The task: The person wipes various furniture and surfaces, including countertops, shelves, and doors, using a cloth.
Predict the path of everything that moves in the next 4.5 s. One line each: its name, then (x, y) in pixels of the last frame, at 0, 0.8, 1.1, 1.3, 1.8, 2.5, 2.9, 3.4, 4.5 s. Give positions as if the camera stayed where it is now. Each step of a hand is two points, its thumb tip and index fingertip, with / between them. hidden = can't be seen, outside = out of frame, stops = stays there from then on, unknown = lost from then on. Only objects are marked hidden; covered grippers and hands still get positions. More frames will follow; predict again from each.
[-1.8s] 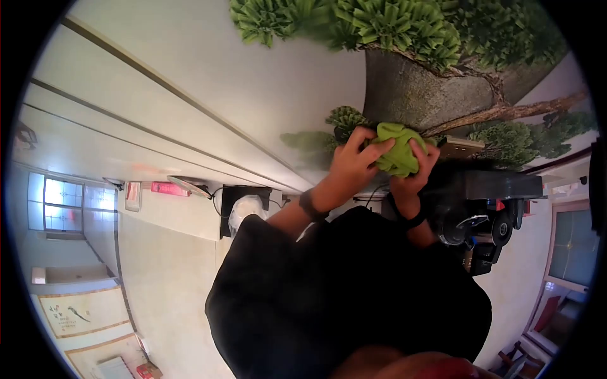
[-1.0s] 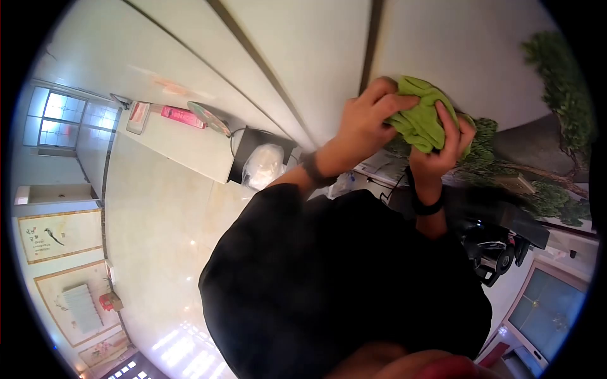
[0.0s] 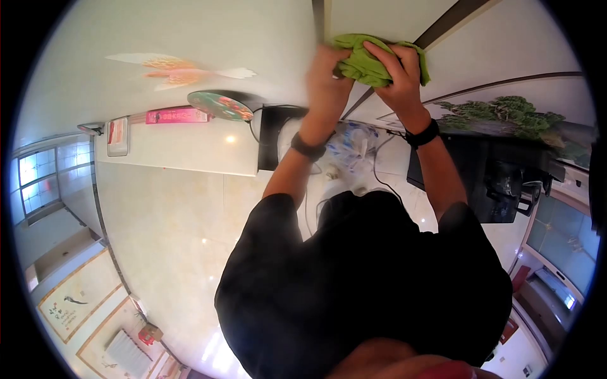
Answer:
green cleaning cloth: (370, 61) (383, 217) (347, 222) (320, 197) (227, 166) (229, 143) (229, 167) (223, 136) (232, 168)
left hand: (350, 71)/(350, 53) (377, 215)/(375, 208) (342, 225)/(342, 216) (315, 199)/(318, 189) (224, 173)/(222, 160) (224, 148)/(222, 140) (221, 172)/(221, 165) (217, 139)/(217, 133) (225, 169)/(226, 163)
right hand: (372, 68)/(365, 45) (382, 221)/(381, 213) (351, 225)/(350, 216) (322, 203)/(324, 192) (232, 177)/(231, 164) (233, 151)/(230, 138) (233, 175)/(231, 165) (227, 140)/(225, 132) (235, 172)/(234, 165)

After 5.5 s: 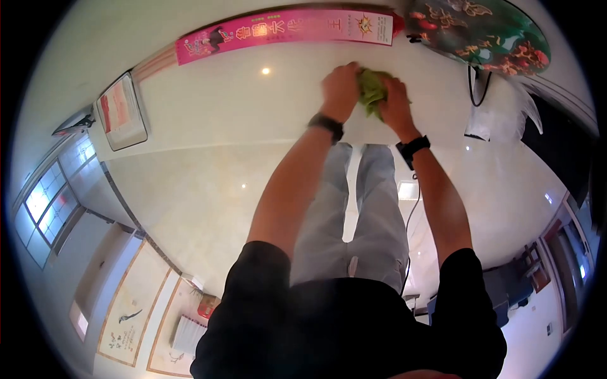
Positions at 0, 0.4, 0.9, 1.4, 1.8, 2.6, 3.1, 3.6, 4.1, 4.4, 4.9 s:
green cleaning cloth: (372, 91) (381, 137) (366, 74) (387, 126) (290, 134) (294, 129) (287, 74) (304, 135) (226, 142) (190, 112) (226, 125)
left hand: (357, 77)/(355, 74) (367, 139)/(367, 125) (352, 74)/(350, 64) (374, 129)/(372, 114) (280, 140)/(276, 127) (279, 136)/(277, 122) (273, 77)/(269, 66) (290, 140)/(289, 127) (218, 152)/(214, 142) (183, 117)/(182, 108) (215, 129)/(212, 117)
right hand: (382, 99)/(379, 77) (390, 149)/(388, 128) (378, 77)/(370, 62) (396, 125)/(393, 112) (303, 135)/(295, 123) (309, 137)/(300, 118) (304, 78)/(292, 60) (316, 141)/(309, 124) (234, 147)/(224, 134) (196, 115)/(192, 103) (239, 133)/(233, 114)

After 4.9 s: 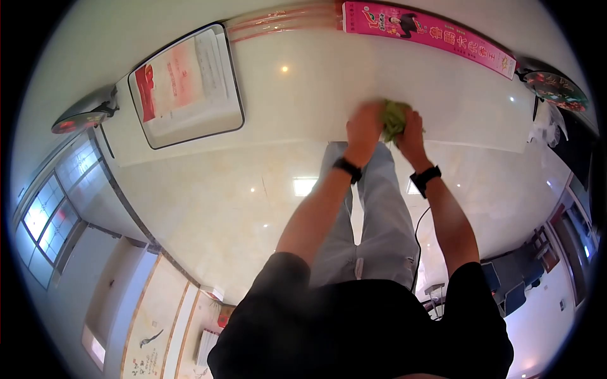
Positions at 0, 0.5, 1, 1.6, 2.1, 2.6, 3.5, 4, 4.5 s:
green cleaning cloth: (394, 119) (354, 79) (332, 127) (311, 88) (292, 135) (303, 93) (194, 158) (126, 153) (101, 187)
left hand: (379, 123)/(378, 108) (339, 80)/(336, 66) (320, 136)/(317, 121) (293, 86)/(295, 73) (277, 138)/(279, 123) (289, 93)/(290, 78) (183, 165)/(185, 153) (124, 157)/(123, 150) (98, 182)/(95, 170)
right hand: (400, 130)/(400, 109) (366, 85)/(362, 66) (341, 134)/(338, 116) (321, 94)/(316, 73) (305, 138)/(298, 120) (313, 94)/(309, 75) (205, 162)/(197, 149) (131, 156)/(125, 146) (102, 189)/(96, 176)

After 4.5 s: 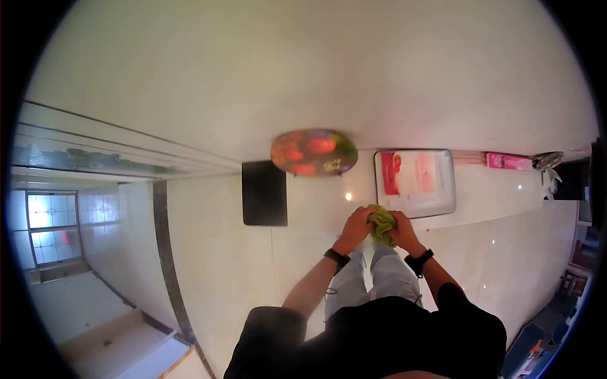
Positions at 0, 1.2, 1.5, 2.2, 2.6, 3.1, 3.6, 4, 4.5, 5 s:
green cleaning cloth: (382, 225) (567, 89) (524, 100) (513, 31) (391, 21) (281, 142) (310, 237) (320, 262) (276, 233) (261, 214)
right hand: (388, 226)/(386, 211) (558, 98)/(570, 82) (517, 109)/(529, 93) (509, 44)/(524, 17) (405, 43)/(396, 2) (294, 144)/(281, 125) (309, 240)/(308, 225) (324, 266)/(328, 250) (281, 244)/(282, 227) (263, 222)/(264, 207)

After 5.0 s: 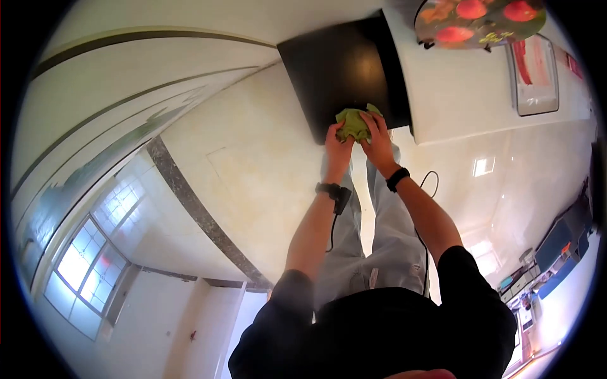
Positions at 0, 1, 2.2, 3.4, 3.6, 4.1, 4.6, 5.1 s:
green cleaning cloth: (356, 124) (362, 117) (372, 186) hidden hidden hidden hidden hidden
left hand: (351, 135)/(344, 122) (352, 126)/(351, 112) (362, 179)/(361, 170) unknown
right hand: (363, 138)/(362, 112) (371, 128)/(369, 106) (382, 187)/(379, 172) unknown

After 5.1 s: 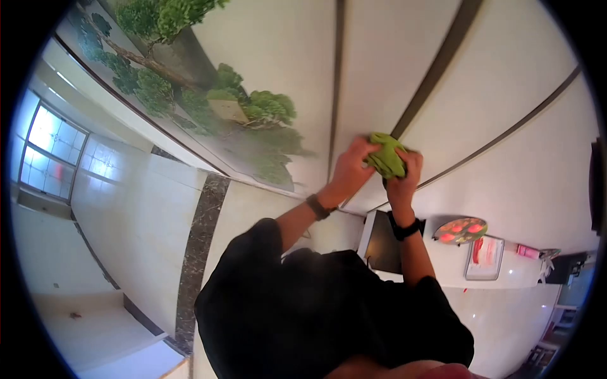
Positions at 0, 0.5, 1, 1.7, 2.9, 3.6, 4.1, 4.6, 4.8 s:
green cleaning cloth: (386, 155) (317, 118) (320, 146) (230, 137) (153, 92) (184, 116) (201, 112) (227, 116) (234, 116)
left hand: (373, 162)/(376, 146) (308, 128)/(305, 106) (312, 152)/(311, 135) (226, 142)/(224, 128) (155, 97)/(150, 84) (182, 121)/(179, 107) (195, 116)/(195, 98) (220, 124)/(220, 104) (226, 125)/(225, 105)
right hand: (392, 167)/(396, 150) (328, 132)/(328, 105) (328, 156)/(331, 136) (239, 147)/(235, 128) (155, 105)/(151, 81) (191, 127)/(186, 106) (208, 122)/(207, 99) (235, 130)/(234, 106) (244, 132)/(243, 107)

